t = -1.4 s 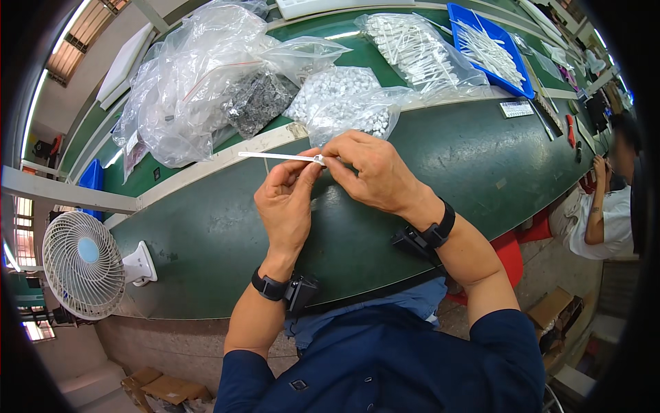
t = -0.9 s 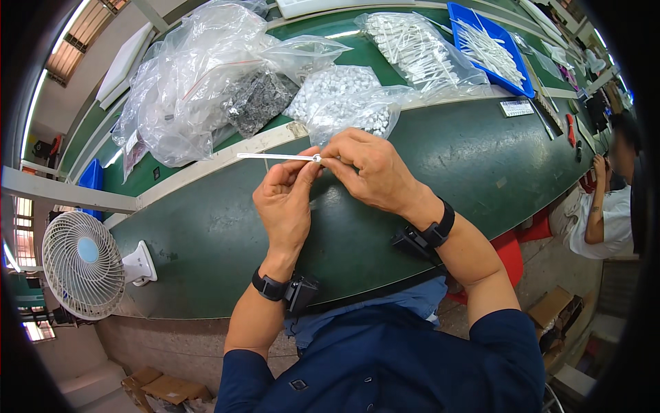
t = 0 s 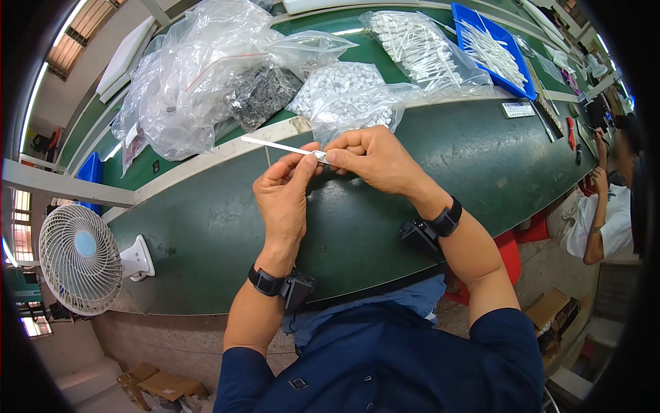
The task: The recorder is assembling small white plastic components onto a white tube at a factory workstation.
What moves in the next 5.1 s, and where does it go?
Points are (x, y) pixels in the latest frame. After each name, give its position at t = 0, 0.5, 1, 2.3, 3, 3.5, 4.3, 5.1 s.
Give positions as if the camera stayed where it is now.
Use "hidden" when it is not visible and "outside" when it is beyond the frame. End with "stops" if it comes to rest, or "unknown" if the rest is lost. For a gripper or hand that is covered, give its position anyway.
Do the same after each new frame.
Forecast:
thin white plastic tube with small fitting: (286, 148) (286, 146) (285, 148) (288, 130) (323, 125) stops

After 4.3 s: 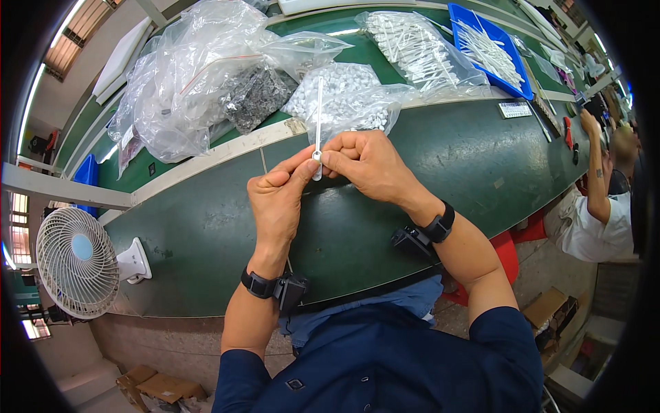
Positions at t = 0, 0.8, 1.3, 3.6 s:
thin white plastic tube with small fitting: (319, 128) (318, 131) (309, 139) (299, 136)

